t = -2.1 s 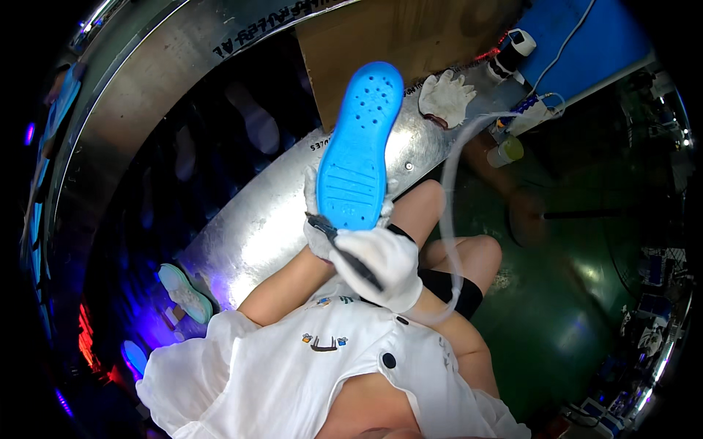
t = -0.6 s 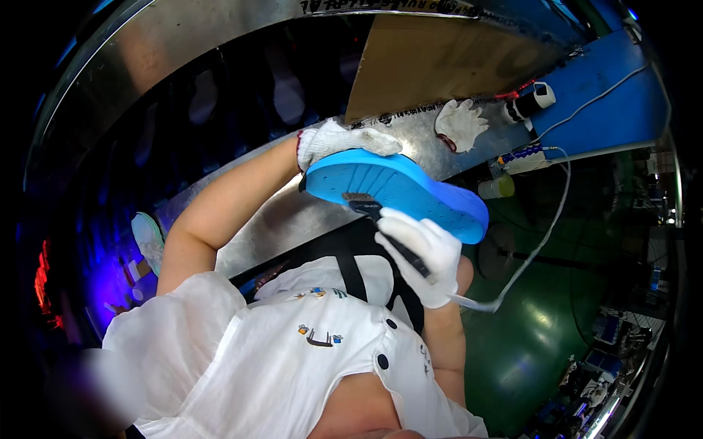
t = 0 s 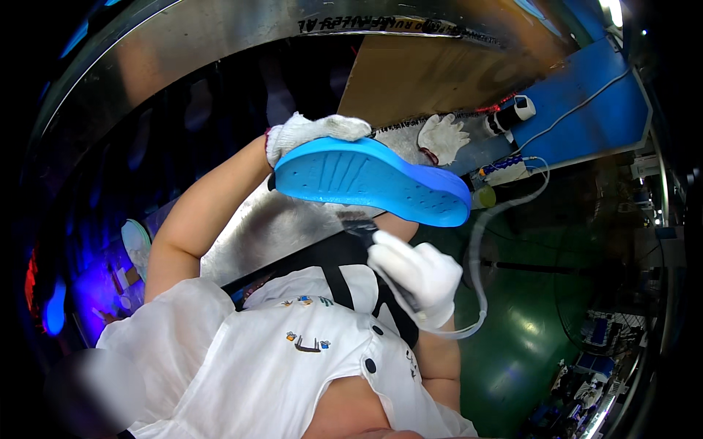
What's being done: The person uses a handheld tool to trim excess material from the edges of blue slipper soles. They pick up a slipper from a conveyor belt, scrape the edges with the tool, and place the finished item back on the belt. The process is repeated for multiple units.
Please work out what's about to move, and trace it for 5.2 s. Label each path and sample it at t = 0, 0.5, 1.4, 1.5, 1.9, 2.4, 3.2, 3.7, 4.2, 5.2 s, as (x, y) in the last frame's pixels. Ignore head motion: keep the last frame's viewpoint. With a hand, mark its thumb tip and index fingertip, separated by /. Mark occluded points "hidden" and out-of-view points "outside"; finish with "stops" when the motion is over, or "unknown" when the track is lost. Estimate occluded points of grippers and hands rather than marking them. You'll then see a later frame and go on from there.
black brush tool with hose: (390, 269) (405, 273) (420, 238) (429, 239) (414, 225) (362, 241) (344, 258) (368, 246) (368, 262) (404, 265)
blue slipper sole: (373, 184) (355, 131) outside stops
blue slipper sole: hidden hidden outside (177, 5) (351, 190) (353, 182) (370, 164) (385, 180) (388, 213) (380, 179)
left hand: (349, 126)/(353, 134) (285, 89)/(313, 107) (153, 24)/(138, 12) (193, 116)/(169, 108) (335, 244)/(330, 233) (318, 173)/(359, 188) (316, 161)/(386, 178) (328, 138)/(378, 161) (373, 163)/(384, 173) (362, 135)/(371, 143)
right hand: (383, 267)/(379, 251) (390, 272)/(395, 258) (405, 239)/(418, 224) (417, 239)/(427, 228) (409, 222)/(412, 216) (352, 233)/(356, 225) (339, 247)/(346, 236) (362, 246)/(366, 231) (359, 263)/(358, 246) (392, 262)/(394, 246)

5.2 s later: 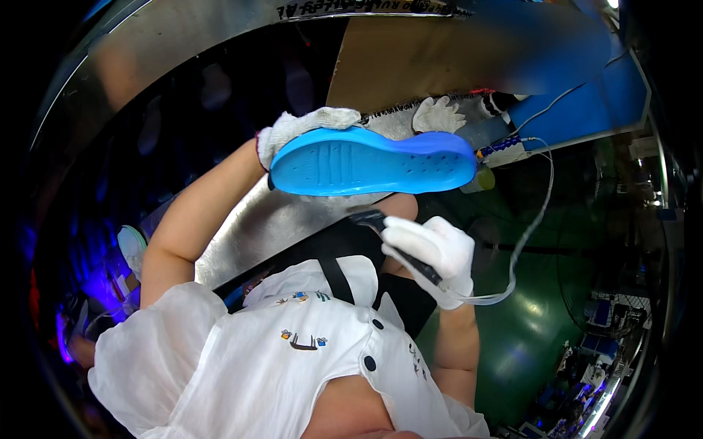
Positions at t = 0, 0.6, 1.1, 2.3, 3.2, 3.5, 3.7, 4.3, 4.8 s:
black brush tool with hose: (403, 251) (395, 248) (424, 233) (372, 172) (394, 201) (384, 204) (379, 219) (364, 248) (381, 268)
blue slipper sole: (373, 164) (366, 143) hidden hidden hidden hidden hidden hidden hidden
blue slipper sole: hidden hidden hidden (340, 163) (358, 162) (347, 143) (346, 142) (380, 190) (375, 188)
left hand: (351, 119)/(362, 127) (299, 120)/(369, 127) unknown
right hand: (390, 249)/(391, 233) (367, 234)/(375, 218) (402, 233)/(414, 219) (348, 172)/(354, 166) (359, 209)/(363, 198) (363, 205)/(370, 194) (350, 217)/(358, 205) (351, 243)/(351, 227) (370, 252)/(363, 238)

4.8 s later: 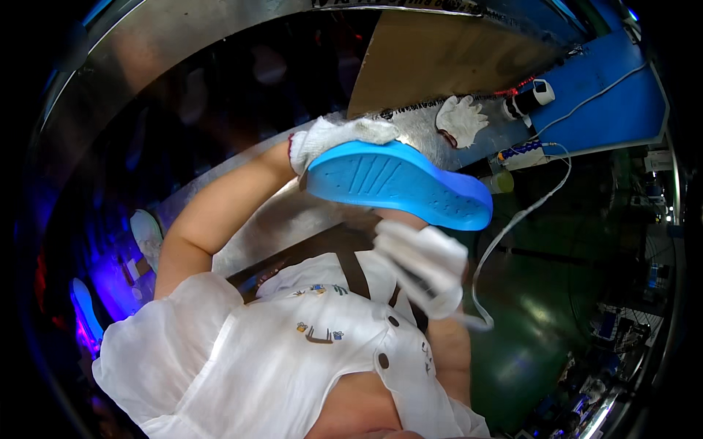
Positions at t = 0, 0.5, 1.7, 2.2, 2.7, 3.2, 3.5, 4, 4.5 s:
black brush tool with hose: (401, 269) (408, 258) (446, 246) (433, 230) (456, 220) (400, 168) (396, 229) (362, 240) (396, 219)
blue slipper sole: (398, 187) (391, 166) outside hidden hidden hidden hidden hidden hidden
blue slipper sole: hidden hidden hidden hidden (299, 94) (355, 166) (360, 168) (374, 153) (380, 144)
left hand: (393, 132)/(400, 145) (372, 105)/(383, 114) outside unknown
right hand: (391, 252)/(386, 236) (408, 251)/(401, 236) (420, 247)/(437, 233) (423, 234)/(431, 214) (448, 216)/(453, 205) (376, 159)/(382, 170) (371, 225)/(377, 212) (358, 229)/(361, 217) (378, 217)/(386, 205)

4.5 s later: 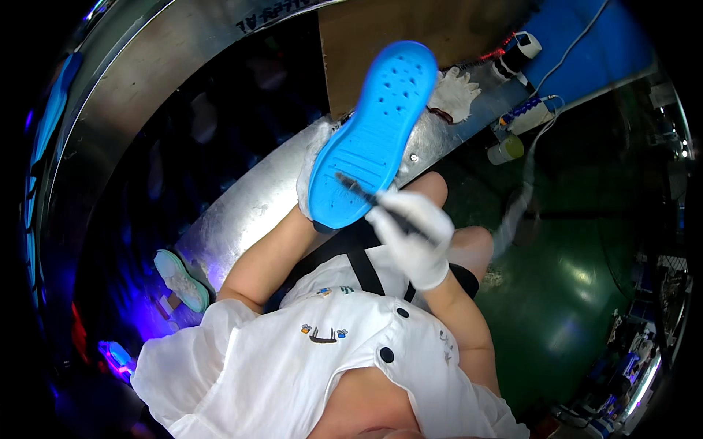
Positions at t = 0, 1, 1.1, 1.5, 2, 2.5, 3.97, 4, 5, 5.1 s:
black brush tool with hose: (390, 211) (411, 228) (403, 239) (426, 236) (452, 233) (414, 213) (356, 227) (356, 227) (383, 203) (359, 221)
blue slipper sole: (371, 137) (387, 168) (387, 166) (390, 140) (196, 7) hidden hidden hidden hidden hidden
blue slipper sole: hidden hidden hidden hidden hidden hidden (373, 159) (370, 160) (381, 138) (391, 152)
left hand: (315, 120)/(388, 129) (369, 120)/(395, 131) (362, 120)/(378, 128) (336, 98)/(382, 117) (113, 13)/outside unknown
right hand: (372, 212)/(376, 199) (399, 228)/(393, 212) (398, 243)/(387, 229) (406, 237)/(399, 222) (434, 234)/(444, 214) (390, 216)/(394, 199) (358, 214)/(361, 199) (354, 224)/(356, 209) (375, 205)/(379, 190) (364, 239)/(354, 230)

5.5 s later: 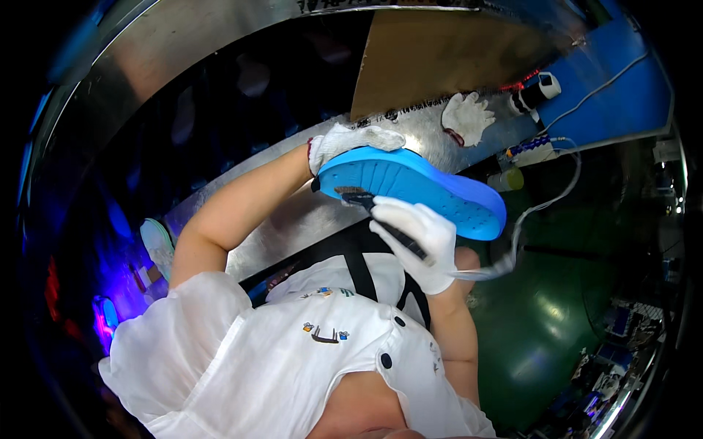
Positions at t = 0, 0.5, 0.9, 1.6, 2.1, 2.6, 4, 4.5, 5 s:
black brush tool with hose: (390, 227) (416, 223) (416, 243) (420, 196) (432, 242) (440, 223) (425, 206) (457, 213) (403, 190)
blue slipper sole: (412, 192) (412, 170) (404, 155) (418, 132) outside stops
blue slipper sole: hidden hidden hidden hidden hidden hidden hidden (368, 148) (380, 162)
left hand: (397, 146)/(407, 150) (396, 125)/(405, 131) (390, 96)/(399, 101) (356, 90)/(416, 113) outside outside unknown
right hand: (377, 227)/(378, 213) (404, 225)/(408, 208) (414, 244)/(402, 227) (410, 194)/(415, 186) (407, 238)/(423, 226) (417, 219)/(428, 206) (401, 202)/(402, 189) (449, 206)/(453, 200) (386, 180)/(392, 177)

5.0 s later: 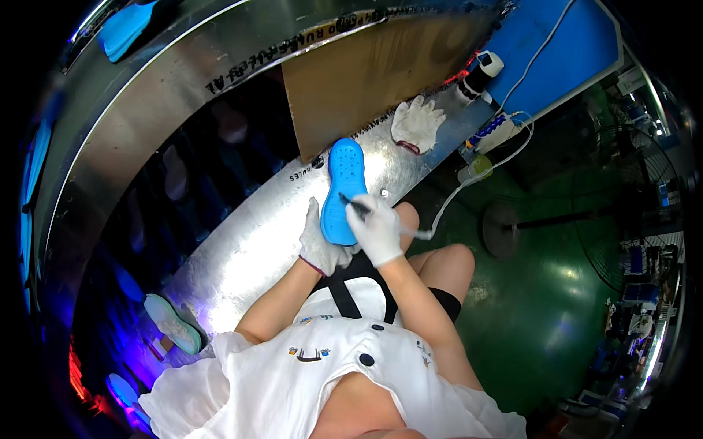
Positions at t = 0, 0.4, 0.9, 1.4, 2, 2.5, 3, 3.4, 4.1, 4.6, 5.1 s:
black brush tool with hose: (371, 214) (350, 256) (379, 239) (377, 240) (371, 282) (385, 278) (402, 274) (393, 274) (405, 253) (449, 238) (389, 190)
blue slipper sole: (345, 192) (360, 183) (351, 177) (371, 181) (389, 212) (377, 193) (370, 180) (350, 171) (66, 94) (66, 94) hidden
blue slipper sole: hidden hidden hidden hidden hidden hidden hidden hidden hidden (268, 135) (351, 198)
left hand: (325, 198)/(358, 210) (316, 196)/(355, 197) (315, 179)/(362, 181) (310, 162)/(355, 166) (348, 164)/(358, 177) (338, 146)/(351, 170) (320, 136)/(353, 156) (281, 169)/(352, 173) (45, 148)/(42, 151) (314, 263)/(311, 264) (309, 198)/(339, 213)
right hand: (353, 209)/(359, 204) (352, 238)/(353, 230) (363, 239)/(366, 231) (361, 248)/(363, 235) (365, 279)/(359, 263) (387, 272)/(380, 259) (399, 269)/(393, 258) (363, 270)/(369, 253) (384, 256)/(391, 239) (438, 235)/(440, 223) (367, 188)/(372, 188)

